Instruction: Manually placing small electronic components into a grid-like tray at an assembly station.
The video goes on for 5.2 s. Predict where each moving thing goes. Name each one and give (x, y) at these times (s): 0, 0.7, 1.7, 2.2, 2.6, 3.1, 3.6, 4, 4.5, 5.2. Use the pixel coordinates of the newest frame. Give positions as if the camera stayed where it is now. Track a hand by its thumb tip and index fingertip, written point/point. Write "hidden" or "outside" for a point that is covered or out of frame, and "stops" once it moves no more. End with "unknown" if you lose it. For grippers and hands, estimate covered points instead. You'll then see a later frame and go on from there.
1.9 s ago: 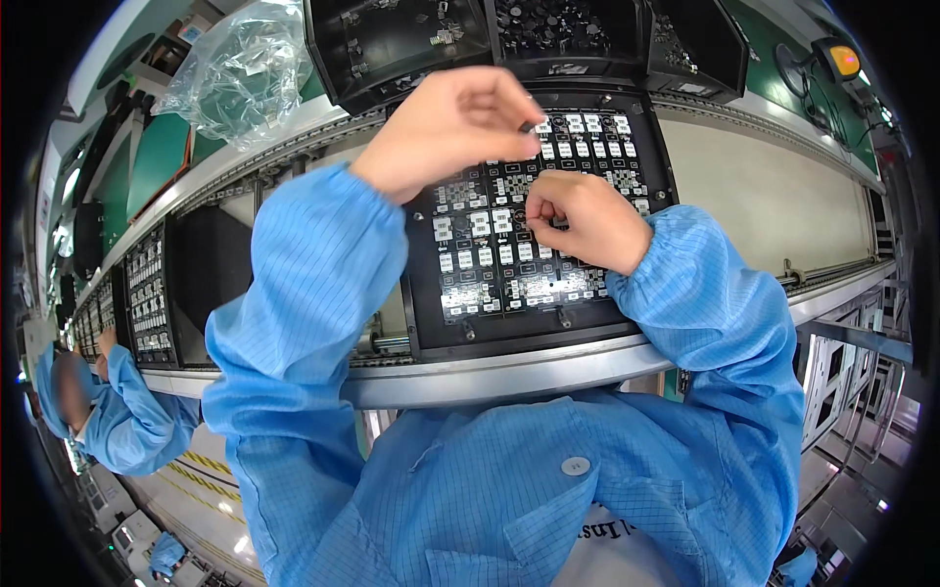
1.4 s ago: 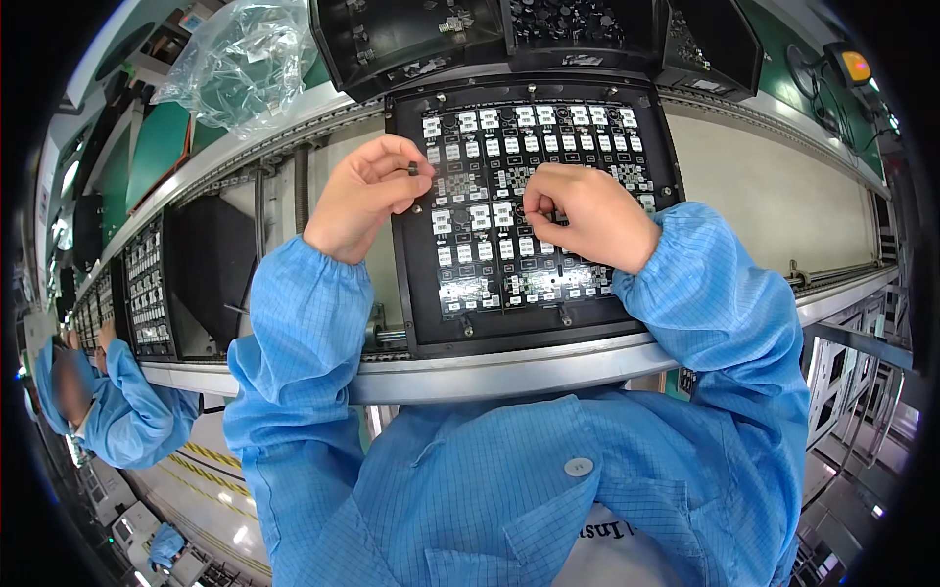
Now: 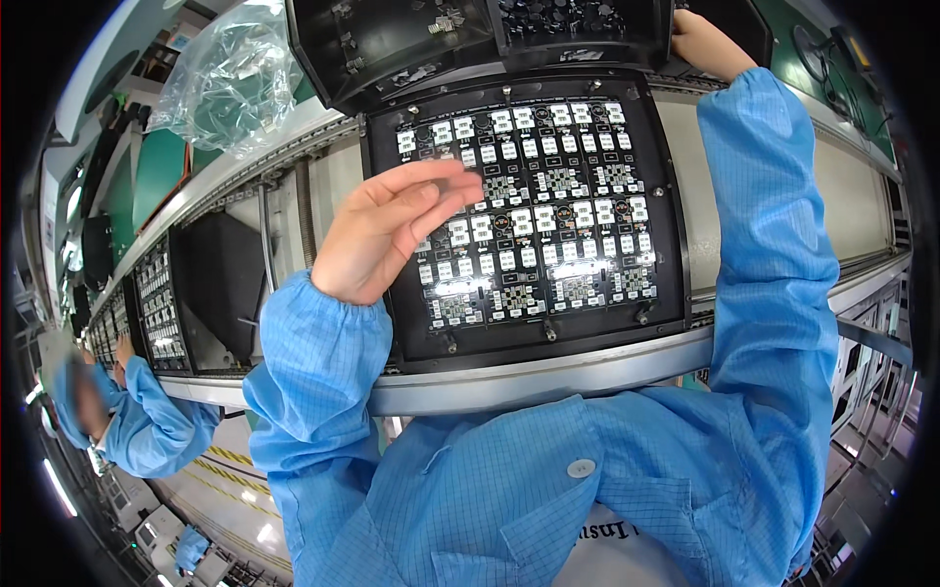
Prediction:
black carrier tray with circuit boards: (523, 213) (523, 213) (523, 213) (523, 213) (523, 213) (565, 194) (593, 180) stops
small black capacitor: (445, 188) (475, 200) (468, 212) (456, 217) hidden hidden hidden hidden hidden hidden
left hand: (431, 188)/(457, 162) (468, 213)/(480, 185) (454, 221)/(469, 200) (439, 223)/(452, 208) (324, 199)/(324, 172) (437, 198)/(420, 145) (547, 14)/(539, 16) (528, 8)/(523, 11) (600, 97)/(596, 87) (585, 92)/(590, 81)
right hand: (666, 41)/(650, 33) (673, 22)/(666, 15) outside outside (715, 7)/outside (699, 40)/(685, 30) (625, 110)/(619, 98) (618, 113)/(617, 101) (701, 23)/(697, 10) (674, 12)/(668, 7)

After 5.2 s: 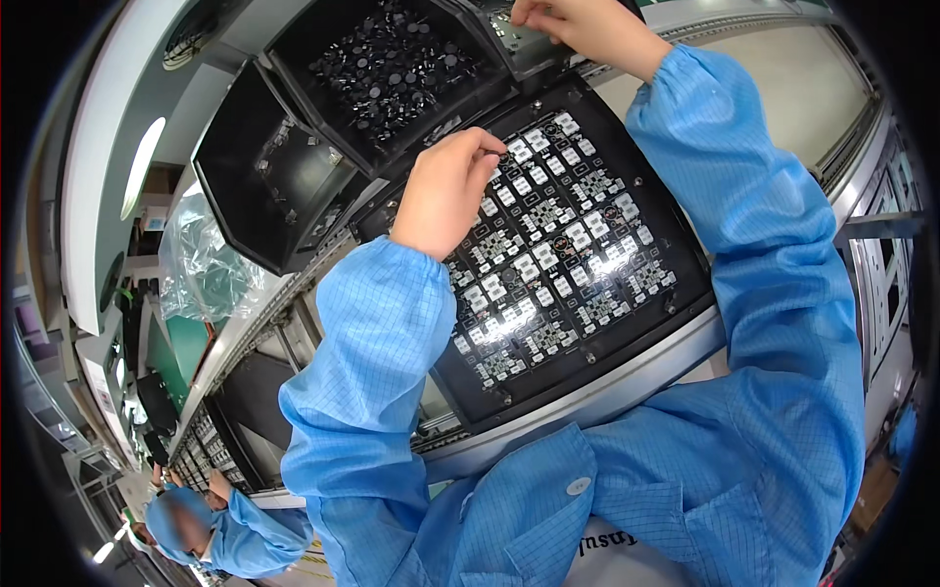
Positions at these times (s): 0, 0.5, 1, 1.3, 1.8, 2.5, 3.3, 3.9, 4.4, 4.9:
black bin of small silver parts: (529, 32) (529, 32) (529, 32) (529, 32) (529, 32) (529, 32) (529, 32) (529, 32) (543, 8) outside
small black capacitor: (502, 156) (500, 150) (485, 145) (472, 162) (465, 170) hidden hidden hidden hidden hidden
left hand: (493, 166)/(494, 151) (489, 158)/(494, 150) (477, 152)/(482, 139) (465, 171)/(469, 152) (460, 175)/(462, 164) (440, 147)/(453, 126) (437, 96)/(433, 97) (451, 283)/(452, 259) (411, 320)/(406, 300) (407, 313)/(401, 294)
right hand: (538, 24)/(530, 21) (550, 4)/outside outside outside (545, 12)/outside (578, 5)/outside (537, 280)/(514, 263) (535, 238)/(508, 207) outside outside

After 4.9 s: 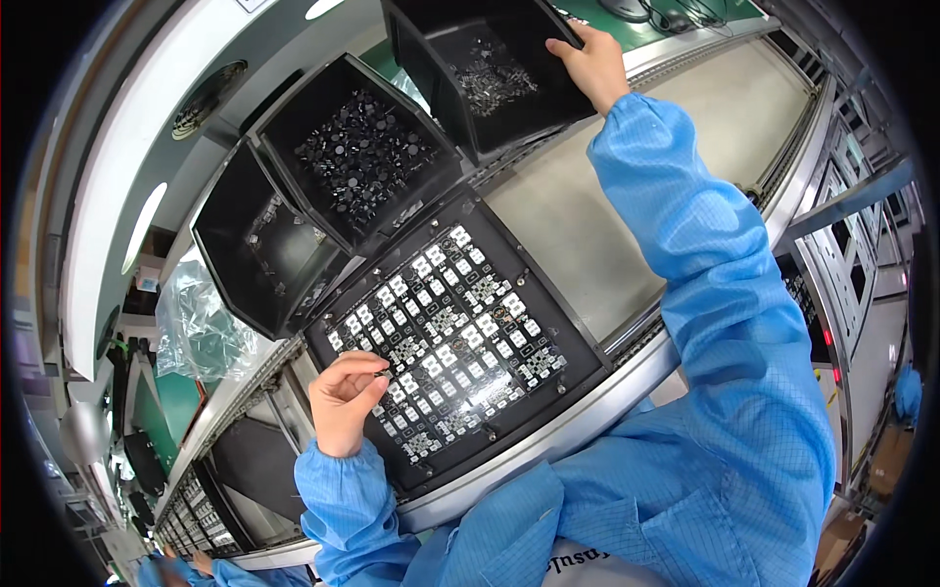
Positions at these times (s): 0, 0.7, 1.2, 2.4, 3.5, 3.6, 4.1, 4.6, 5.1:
black bin of small silver parts: (492, 70) (492, 90) (508, 86) (458, 59) (458, 59) (458, 59) (458, 59) (470, 93) (503, 84)
loose circuit board panel: (570, 18) (570, 18) (570, 18) (570, 18) (562, 4) (546, 4) (548, 19) stops
small black capacitor: (385, 373) (391, 377) (392, 372) (370, 364) hidden hidden hidden (332, 419) (299, 427)
left hand: (385, 383)/(378, 366) (388, 385)/(385, 369) (390, 381)/(388, 358) (365, 373)/(366, 355) (341, 331)/(354, 322) (335, 332)/(350, 325) (342, 332)/(355, 326) (326, 423)/(331, 409) (287, 429)/(290, 416)
right hand: (549, 40)/(557, 29) (510, 41)/(519, 27) (522, 35)/(525, 24) (468, 82)/(465, 81) (532, 24)/(534, 18) (513, 47)/(520, 36) (494, 46)/(505, 48) (497, 39)/(522, 48) (526, 31)/(537, 23)

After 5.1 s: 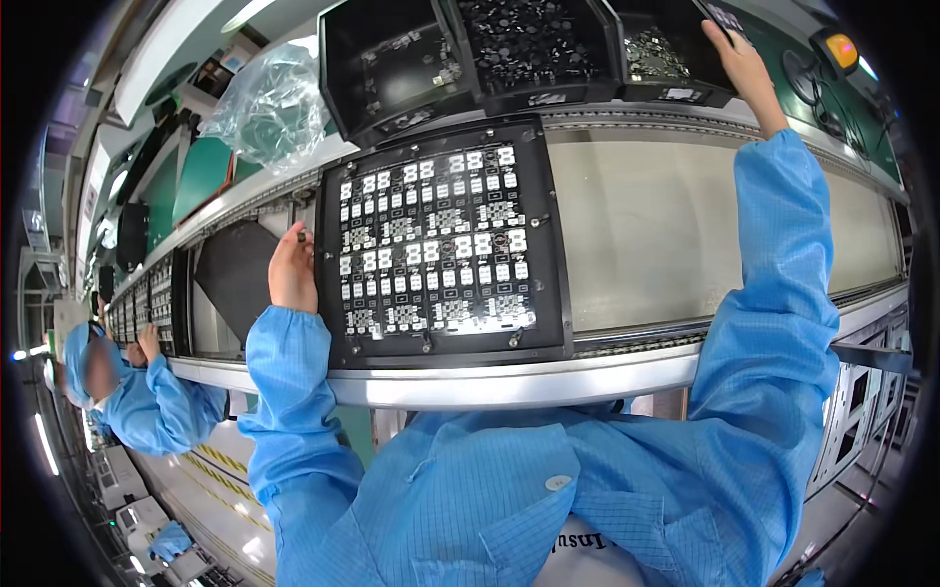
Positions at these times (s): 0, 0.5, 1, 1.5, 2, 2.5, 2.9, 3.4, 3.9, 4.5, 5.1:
black bin of small silver parts: (668, 51) outside (635, 1) outside outside (655, 25) (645, 31) stops
small yellow scrap: hidden (664, 61) (664, 61) (660, 65) (735, 88) (735, 88) (735, 88) (760, 203) (748, 39) (758, 40) (758, 40)
small black capacitor: (303, 238) (299, 234) (296, 230) (298, 232) (299, 240) (302, 237) (304, 237) (355, 226) (364, 236) (381, 228) (476, 190)
left hand: (291, 233)/(301, 224) (288, 218)/(300, 211) (281, 223)/(292, 218) (285, 225)/(295, 223) (285, 236)/(295, 228) (289, 235)/(298, 226) (291, 232)/(302, 223) (340, 224)/(351, 213) (349, 231)/(358, 226) (370, 227)/(377, 220) (465, 204)/(473, 187)
right hand: (707, 28)/(716, 31) outside/(706, 7) (690, 12)/(697, 30) (656, 72)/(660, 58) (737, 47)/(740, 51) (708, 57)/(724, 76) (764, 73)/(753, 70) (750, 197)/(761, 198) (755, 24)/(743, 46) (755, 112)/(740, 95) (607, 174)/(597, 133)

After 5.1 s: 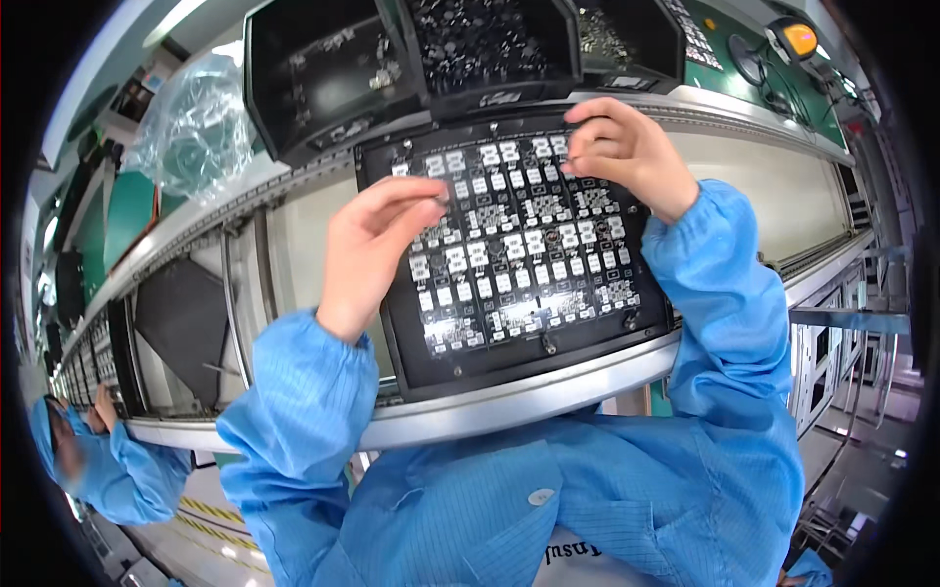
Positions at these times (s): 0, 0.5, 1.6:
small black capacitor: (442, 197) (446, 212) (516, 215)
left hand: (431, 214)/(437, 193) (438, 223)/(448, 205) (510, 223)/(521, 209)
right hand: (582, 169)/(568, 124) (528, 226)/(503, 183) (579, 203)/(556, 156)

